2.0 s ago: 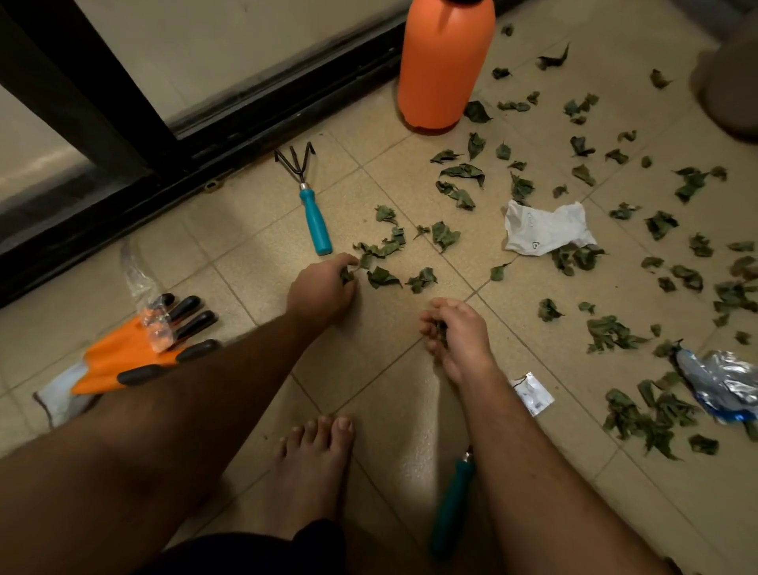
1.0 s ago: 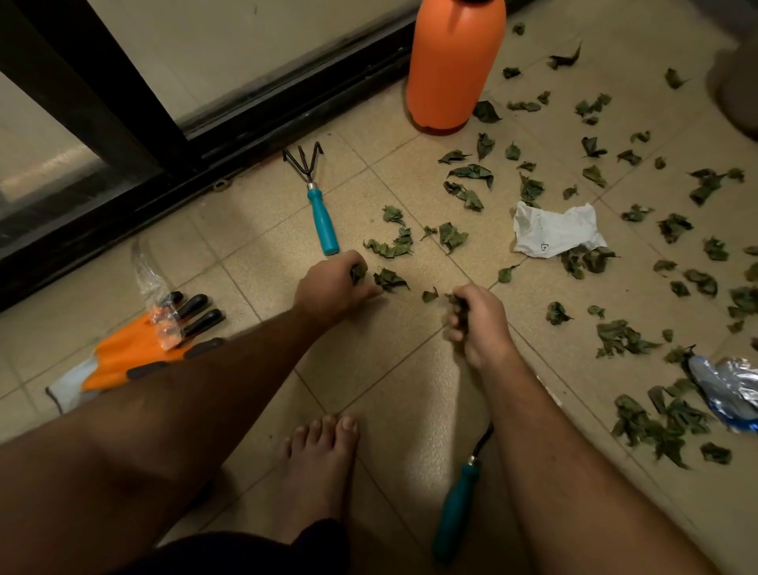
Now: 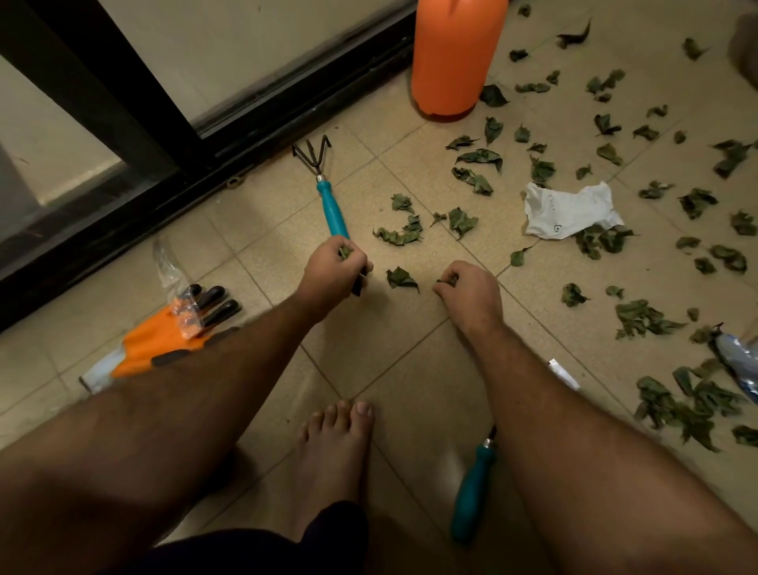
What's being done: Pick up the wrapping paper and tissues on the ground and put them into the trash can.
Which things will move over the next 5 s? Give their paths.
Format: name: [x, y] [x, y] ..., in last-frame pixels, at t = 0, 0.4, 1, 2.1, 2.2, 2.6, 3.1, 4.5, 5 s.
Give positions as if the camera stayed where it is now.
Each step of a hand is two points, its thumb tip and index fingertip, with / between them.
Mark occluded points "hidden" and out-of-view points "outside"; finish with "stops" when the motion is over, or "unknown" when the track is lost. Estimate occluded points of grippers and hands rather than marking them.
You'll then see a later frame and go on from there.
handful of dried green leaves: [351, 268] [394, 272] [361, 254] [414, 228] [413, 228] [380, 221] [403, 203] [382, 204] [379, 204]
handful of dried green leaves: [450, 281] [461, 319] [442, 258] [476, 273] [475, 268] [450, 261] [454, 257] [443, 263] [440, 264]
left hand: [362, 254]/[362, 252] [399, 275]/[400, 254] [373, 259]/[372, 251] [418, 236]/[419, 213] [420, 235]/[416, 223] [388, 225]/[393, 217] [402, 205]/[402, 188] [375, 200]/[376, 194] [381, 204]/[376, 201]
right hand: [436, 282]/[442, 282] [452, 298]/[447, 291] [424, 254]/[423, 250] [478, 256]/[472, 253] [477, 253]/[470, 251] [450, 246]/[447, 239] [440, 220]/[443, 222] [436, 234]/[435, 236] [433, 237]/[430, 235]

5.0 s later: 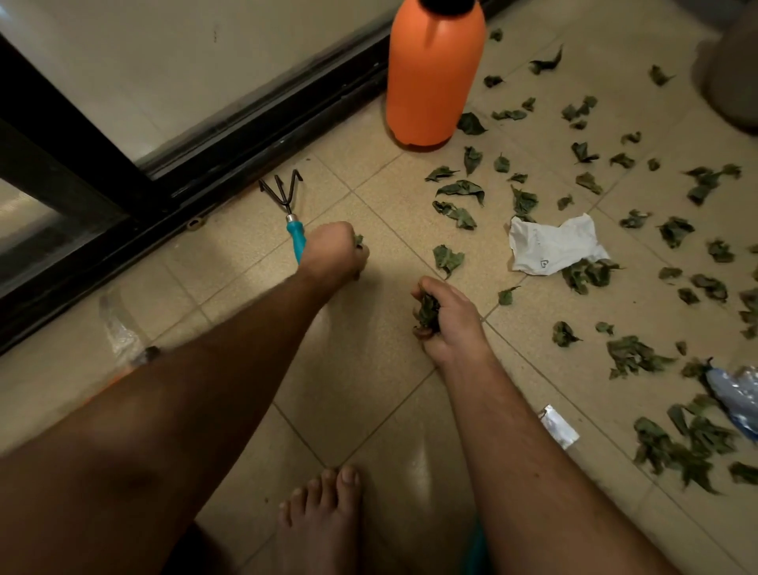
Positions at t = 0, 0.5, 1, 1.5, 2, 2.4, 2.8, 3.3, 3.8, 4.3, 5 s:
handful of dried green leaves: [358, 245] [324, 279] [409, 326] [476, 310] [508, 289] [498, 300] [512, 304] hidden hidden hidden hidden
handful of dried green leaves: [428, 312] [449, 379] [535, 414] [608, 435] [636, 392] [606, 344] [646, 373] hidden hidden hidden hidden
left hand: [361, 246]/[355, 242] [332, 256]/[329, 259] [427, 304]/[427, 295] [499, 307]/[493, 302] [514, 294]/[501, 287] [509, 309]/[515, 302] [527, 310]/[525, 307] unknown
right hand: [418, 283]/[416, 281] [442, 304]/[434, 317] [495, 360]/[504, 347] [563, 365]/[565, 373] [584, 352]/[588, 357] [552, 325]/[581, 324] [584, 328]/[582, 338] unknown

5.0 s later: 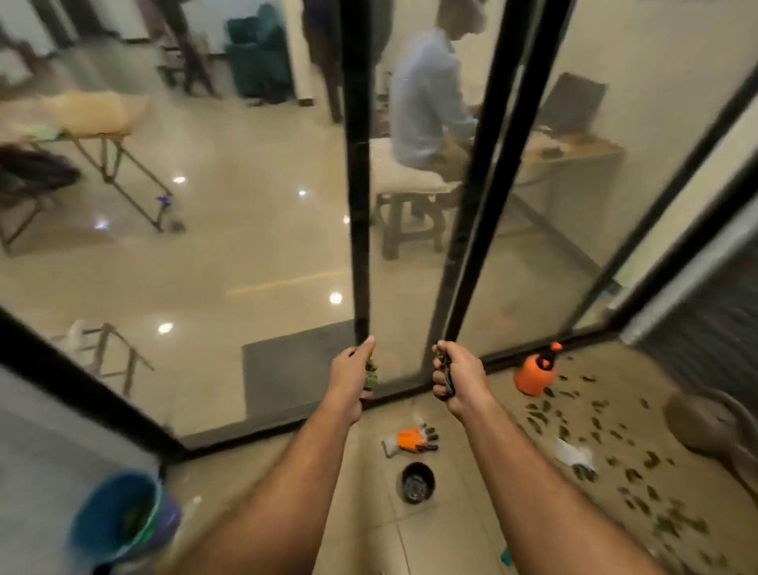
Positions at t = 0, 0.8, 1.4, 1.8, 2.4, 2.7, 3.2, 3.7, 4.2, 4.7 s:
handful of dried green leaves: [371, 377] [85, 533] outside [10, 532] [89, 546] [99, 546] [66, 522] [66, 522] hidden hidden
handful of dried green leaves: [445, 371] [125, 475] outside outside [85, 508] [95, 512] [55, 510] [55, 510] hidden hidden
left hand: [375, 339]/[375, 355] [75, 493]/[84, 510] outside outside/[4, 521] [76, 533]/[86, 542] [91, 527]/[94, 538] [77, 513]/[75, 523] [43, 448]/[47, 441] [158, 462]/[175, 431] [393, 533]/[400, 496]
right hand: [438, 348]/[436, 353] [162, 439]/[157, 446] [53, 469]/[46, 480] [45, 471]/[41, 482] [112, 501]/[111, 504] [117, 503]/[116, 504] [114, 489]/[124, 484] [98, 426]/[124, 416] [231, 486]/[256, 481] outside

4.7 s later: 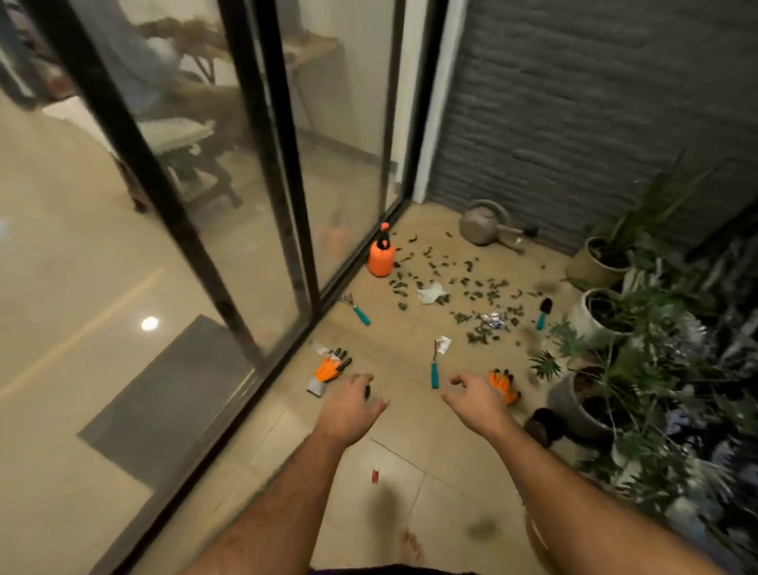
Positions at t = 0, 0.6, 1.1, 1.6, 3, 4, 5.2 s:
bunch of crumpled green leaves: hidden hidden hidden hidden [548, 337] [547, 333] [519, 342]
left hand: [388, 396]/[373, 376] [446, 297]/[440, 284] [511, 253]/[502, 245] [522, 234]/[515, 231] [533, 308]/[535, 305] [534, 314]/[533, 314] [498, 296]/[497, 303]
right hand: [443, 389]/[449, 379] [503, 317]/[509, 319] [544, 279]/[550, 280] [542, 252]/[545, 253] [557, 338]/[560, 338] [550, 335]/[551, 336] [518, 339]/[517, 344]

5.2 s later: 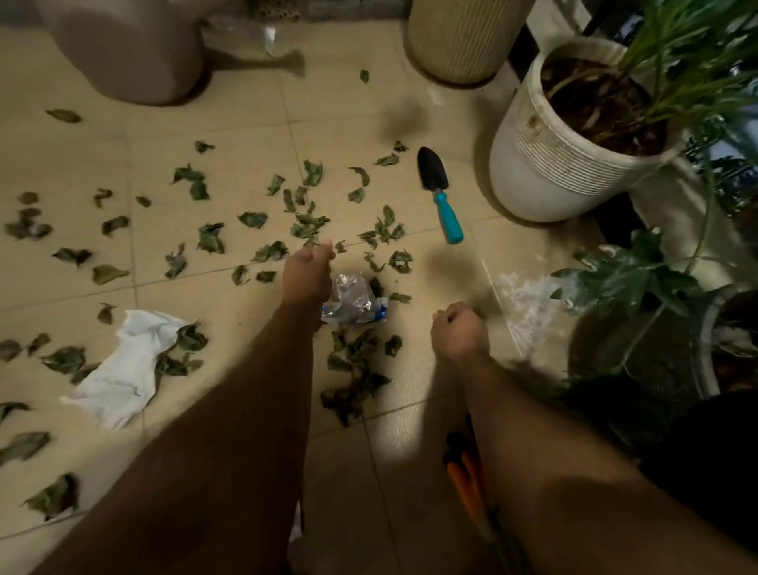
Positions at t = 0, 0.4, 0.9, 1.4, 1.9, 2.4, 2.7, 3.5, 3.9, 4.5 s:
bunch of crumpled green leaves: hidden [350, 363] [350, 363] [351, 352] [358, 349] [315, 345] [306, 356] [338, 337] [279, 349] [312, 355]
bunch of crumpled green leaves: [448, 315] [431, 320] [402, 346] [414, 334] [418, 340] [390, 367] [397, 357] [391, 350] [386, 357] [375, 354]
left hand: [326, 241]/[337, 259] [330, 340]/[324, 348] [298, 327]/[292, 330] [358, 355]/[348, 348] [350, 343]/[347, 346] [304, 325]/[311, 319] [302, 342]/[310, 353] [336, 335]/[330, 338] [290, 343]/[289, 352] [329, 348]/[316, 363]
right hand: [441, 310]/[444, 321] [432, 304]/[426, 306] [384, 350]/[397, 356] [409, 328]/[403, 327] [407, 313]/[407, 327] [376, 372]/[384, 380] [385, 347]/[383, 346] [389, 342]/[384, 344] [375, 349]/[372, 345] [368, 342]/[368, 351]

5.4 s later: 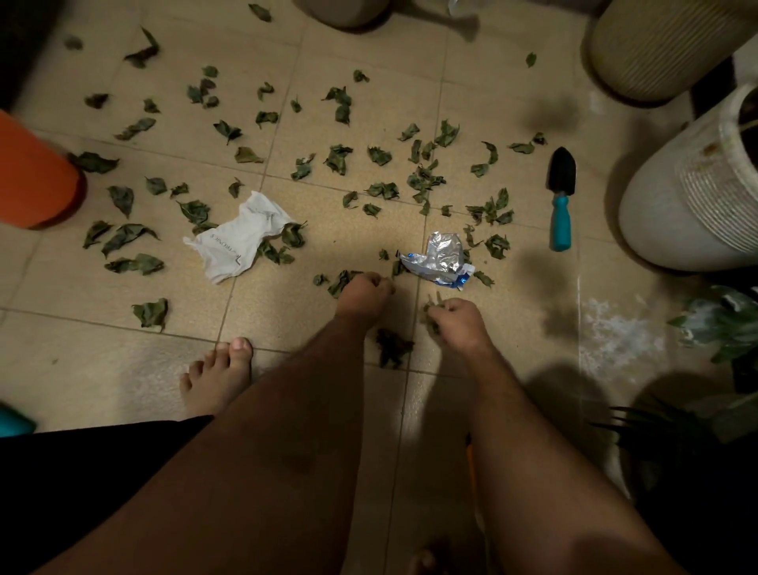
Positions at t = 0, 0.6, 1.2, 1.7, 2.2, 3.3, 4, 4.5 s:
bunch of crumpled green leaves: [378, 285] [386, 293] [369, 290] [394, 325] [408, 294] [382, 259] [370, 274] [345, 246]
bunch of crumpled green leaves: [436, 313] [463, 327] [429, 312] [472, 325] [488, 338] [493, 270] [427, 313] [411, 264]
left hand: [388, 283]/[389, 292] [401, 298]/[394, 300] [377, 282]/[373, 284] [396, 339]/[394, 325] [419, 306]/[414, 305] [389, 226]/[390, 249] [376, 272]/[368, 260] [356, 234]/[354, 244]
right hand: [427, 313]/[429, 319] [448, 304]/[452, 309] [423, 310]/[423, 312] [463, 310]/[459, 295] [473, 304]/[463, 329] [483, 273]/[490, 265] [420, 292]/[419, 295] [401, 263]/[409, 270]

